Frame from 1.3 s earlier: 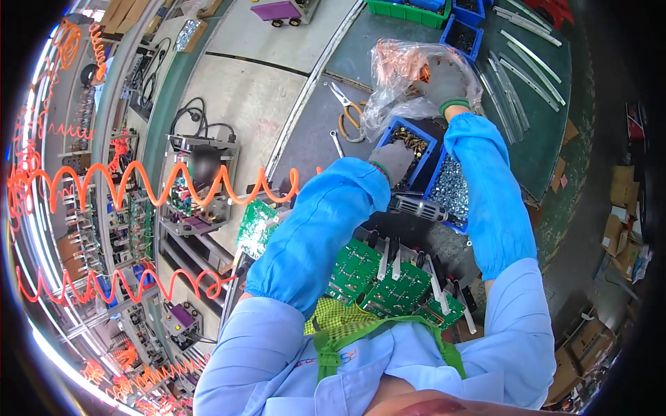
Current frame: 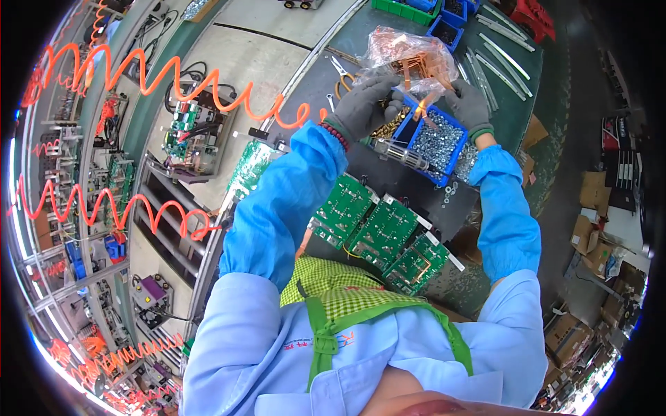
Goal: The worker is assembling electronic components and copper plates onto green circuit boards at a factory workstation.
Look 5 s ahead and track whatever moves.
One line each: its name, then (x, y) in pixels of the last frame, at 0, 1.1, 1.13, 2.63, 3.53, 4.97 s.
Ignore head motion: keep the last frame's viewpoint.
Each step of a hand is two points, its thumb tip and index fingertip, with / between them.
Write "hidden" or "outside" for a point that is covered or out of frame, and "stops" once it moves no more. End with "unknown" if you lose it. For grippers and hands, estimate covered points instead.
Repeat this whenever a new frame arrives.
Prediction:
bunch of copper plates: (428, 101) (393, 244) stops
left hand: (391, 83)/(400, 83) (325, 240)/(334, 244) (327, 250)/(336, 254) (332, 266)/(340, 263) (347, 257)/(357, 254) (341, 241)/(346, 237)
right hand: (447, 93)/(452, 90) (422, 238)/(425, 219) (433, 214)/(437, 196) (404, 135)/(404, 126) (413, 96)/(421, 91) (383, 241)/(391, 234)

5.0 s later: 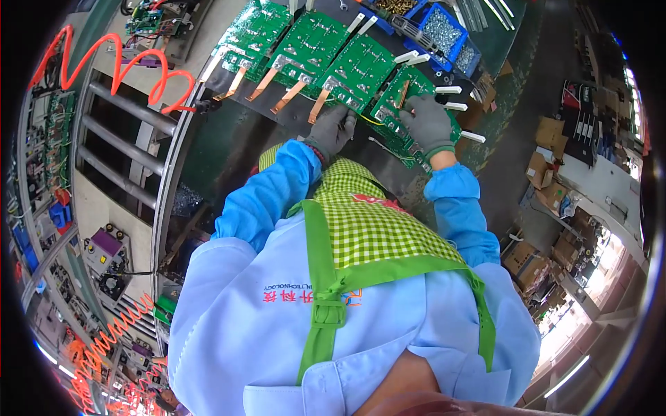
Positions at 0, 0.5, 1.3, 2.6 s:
left hand: (348, 118)/(351, 116) (343, 106)/(349, 106) (344, 105)/(352, 110) (328, 128)/(325, 127)
right hand: (402, 113)/(408, 107) (409, 115)/(413, 110) (380, 126)/(383, 116) (466, 61)/(465, 59)

